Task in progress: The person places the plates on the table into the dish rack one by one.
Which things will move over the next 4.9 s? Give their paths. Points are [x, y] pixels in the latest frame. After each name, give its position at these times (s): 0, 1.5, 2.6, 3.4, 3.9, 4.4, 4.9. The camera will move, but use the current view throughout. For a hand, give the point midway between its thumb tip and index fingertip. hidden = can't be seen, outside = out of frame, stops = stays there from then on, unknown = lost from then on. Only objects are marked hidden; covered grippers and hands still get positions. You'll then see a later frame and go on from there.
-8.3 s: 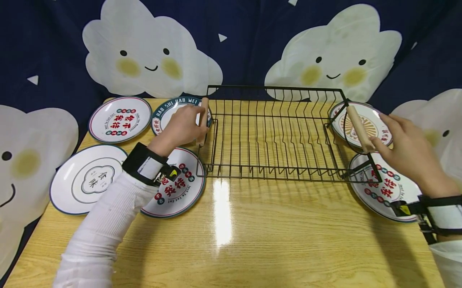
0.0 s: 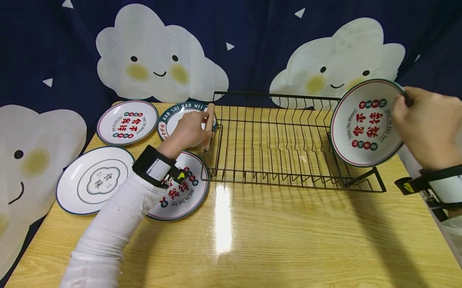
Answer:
white plate with red characters and teal rim: [368, 123] [357, 136] [351, 137] [346, 137] stops
right hand: [407, 96] [384, 111] [371, 115] [357, 107] [354, 105] [367, 104] [383, 115]

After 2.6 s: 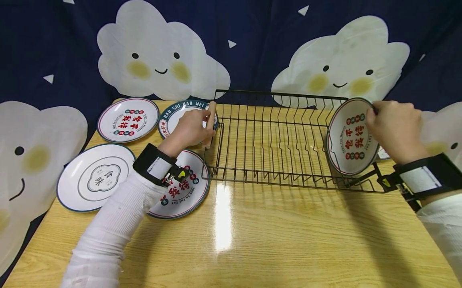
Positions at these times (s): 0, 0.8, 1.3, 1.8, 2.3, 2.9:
right hand: [375, 114] [360, 107] [358, 105] [370, 103] [387, 115] [378, 134]

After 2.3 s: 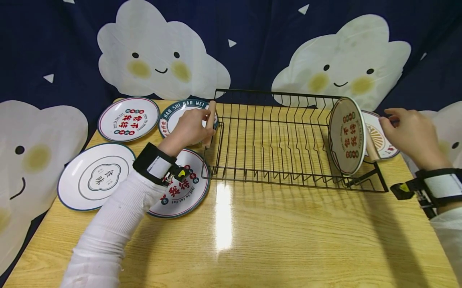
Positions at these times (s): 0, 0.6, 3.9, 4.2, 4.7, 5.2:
white plate with orange sunburst: [373, 135] [373, 135] hidden [379, 138] [379, 136] [380, 129]
right hand: [387, 114] [378, 133] unknown

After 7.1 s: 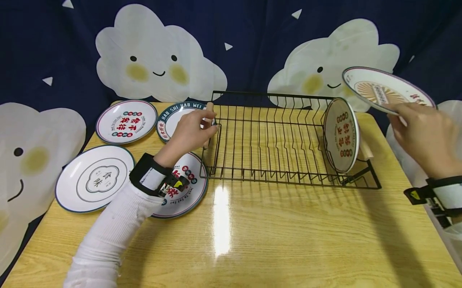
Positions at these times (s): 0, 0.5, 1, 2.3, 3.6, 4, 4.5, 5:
white plate with orange sunburst: [388, 91] [371, 84] [346, 91] [277, 139] [256, 142] [249, 142] stops
left hand: [219, 121] [224, 123] [231, 127] [237, 136] [225, 141] [219, 141] stops
right hand: [393, 111] [378, 105] [355, 115] [294, 160] [278, 167] [294, 145] [295, 139] [283, 141]

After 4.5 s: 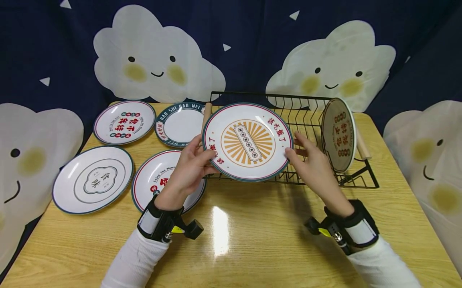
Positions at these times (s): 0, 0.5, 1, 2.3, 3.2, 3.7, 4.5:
white plate with orange sunburst: [248, 142] [247, 142] [247, 140] [257, 129] [286, 125] [302, 125] [322, 122]
left hand: [216, 142] [216, 142] [217, 143] [213, 134] [201, 127] [202, 128] [206, 130]
right hand: [293, 139] [282, 141] [281, 138] [291, 120] [317, 112] [332, 110] [350, 104]

